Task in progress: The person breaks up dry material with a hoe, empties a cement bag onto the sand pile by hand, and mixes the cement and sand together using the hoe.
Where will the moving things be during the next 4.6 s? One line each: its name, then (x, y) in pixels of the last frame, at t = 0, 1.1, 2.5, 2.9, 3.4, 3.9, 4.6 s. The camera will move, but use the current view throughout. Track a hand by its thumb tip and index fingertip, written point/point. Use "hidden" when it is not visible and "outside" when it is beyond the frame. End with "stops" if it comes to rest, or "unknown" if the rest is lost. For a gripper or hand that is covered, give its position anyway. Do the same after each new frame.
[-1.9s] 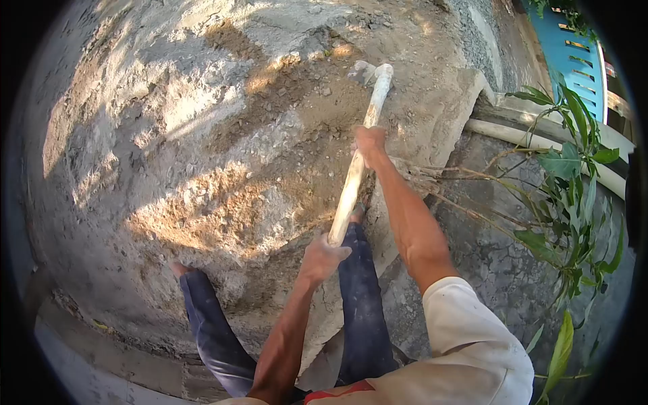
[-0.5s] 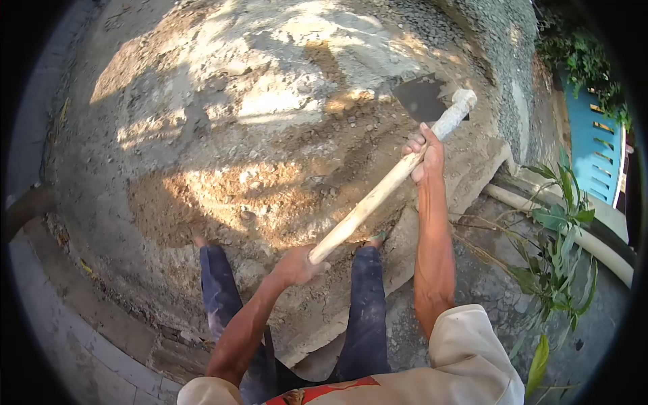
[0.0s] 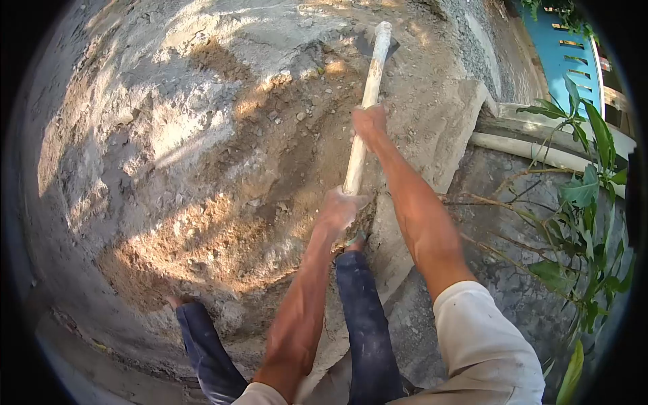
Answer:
hoe with wooden handle: (371, 98) (148, 363) (100, 334) (86, 306) (125, 151) (243, 262) (238, 46)
left hand: (366, 198)/(354, 200) outside (136, 400)/(134, 395) (156, 383)/(151, 381) (194, 285)/(196, 274) (292, 375)/(283, 370) (267, 219)/(258, 208)
right hand: (355, 108)/(358, 115) (141, 325)/(146, 333) (104, 325)/(105, 327) (95, 340)/(95, 336) (130, 149)/(137, 151) (238, 300)/(244, 297) (227, 66)/(243, 65)

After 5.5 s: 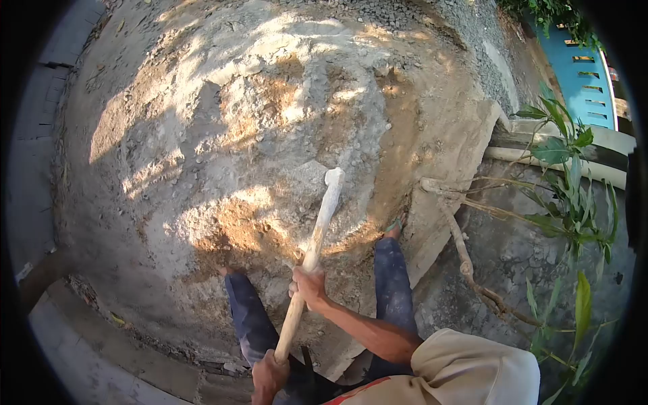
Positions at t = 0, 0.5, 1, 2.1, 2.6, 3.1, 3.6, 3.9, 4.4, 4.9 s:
hoe with wooden handle: (314, 248) (386, 125) (382, 96) (385, 142) (400, 101) (379, 195) (307, 257) (396, 120) (424, 157) (363, 259)
left hand: (286, 361)/(276, 357) (335, 244)/(326, 236) (366, 175)/(356, 173) (317, 257)/(303, 248) (381, 150)/(377, 148) (347, 269)/(340, 267) (240, 352)/(232, 340) (349, 204)/(341, 196) (400, 216)/(395, 215) (291, 332)/(287, 326)
right hand: (294, 267)/(296, 272) (362, 141)/(366, 145) (372, 104)/(374, 106) (377, 131)/(374, 137) (395, 100)/(391, 109) (366, 209)/(366, 218) (298, 241)/(298, 251) (398, 103)/(394, 109) (416, 160)/(413, 169) (352, 254)/(349, 264)

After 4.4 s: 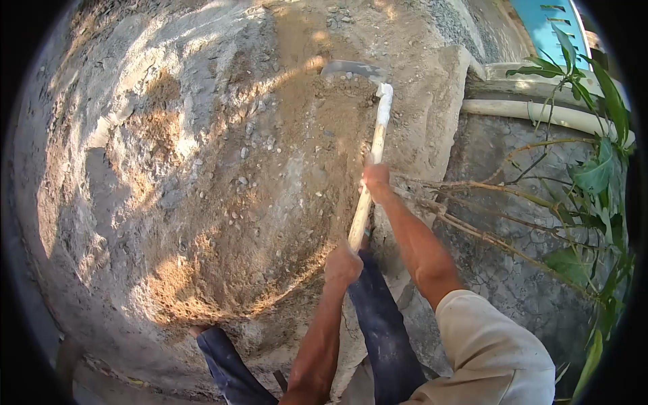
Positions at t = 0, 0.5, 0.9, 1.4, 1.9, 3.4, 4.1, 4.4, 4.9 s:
hoe with wooden handle: (376, 154) (308, 339) (261, 364) (174, 131) (229, 259) outside outside outside (245, 393)
left hand: (353, 254)/(347, 250) outside outside (228, 275)/(222, 261) (265, 371)/(258, 364) outside outside outside outside
right hand: (365, 157)/(364, 170) (296, 327)/(298, 336) (233, 366)/(241, 371) (167, 113)/(178, 113) (221, 250)/(227, 253) outside (224, 396)/(228, 398) outside (242, 372)/(246, 372)

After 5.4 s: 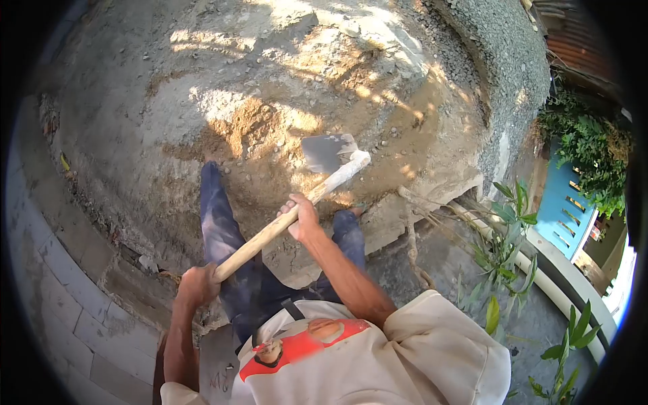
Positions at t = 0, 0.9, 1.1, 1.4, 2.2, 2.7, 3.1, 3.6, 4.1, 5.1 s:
hoe with wooden handle: (304, 204) (259, 133) (271, 150) (299, 197) (310, 245) (304, 246) (295, 250) (273, 253) (265, 242) (281, 253)
left hand: (220, 281)/(217, 274) (239, 178)/(235, 167) (251, 192)/(246, 182) (271, 225)/(262, 215) (291, 266)/(282, 258) (290, 270)/(279, 261) (282, 273)/(272, 263) (268, 273)/(263, 263) stops
right hand: (293, 194)/(296, 198) (372, 331)/(372, 330) (366, 338)/(376, 333) (407, 345)/(413, 338) (337, 361)/(346, 356) (368, 384)/(376, 380) (372, 372)/(374, 370) stops

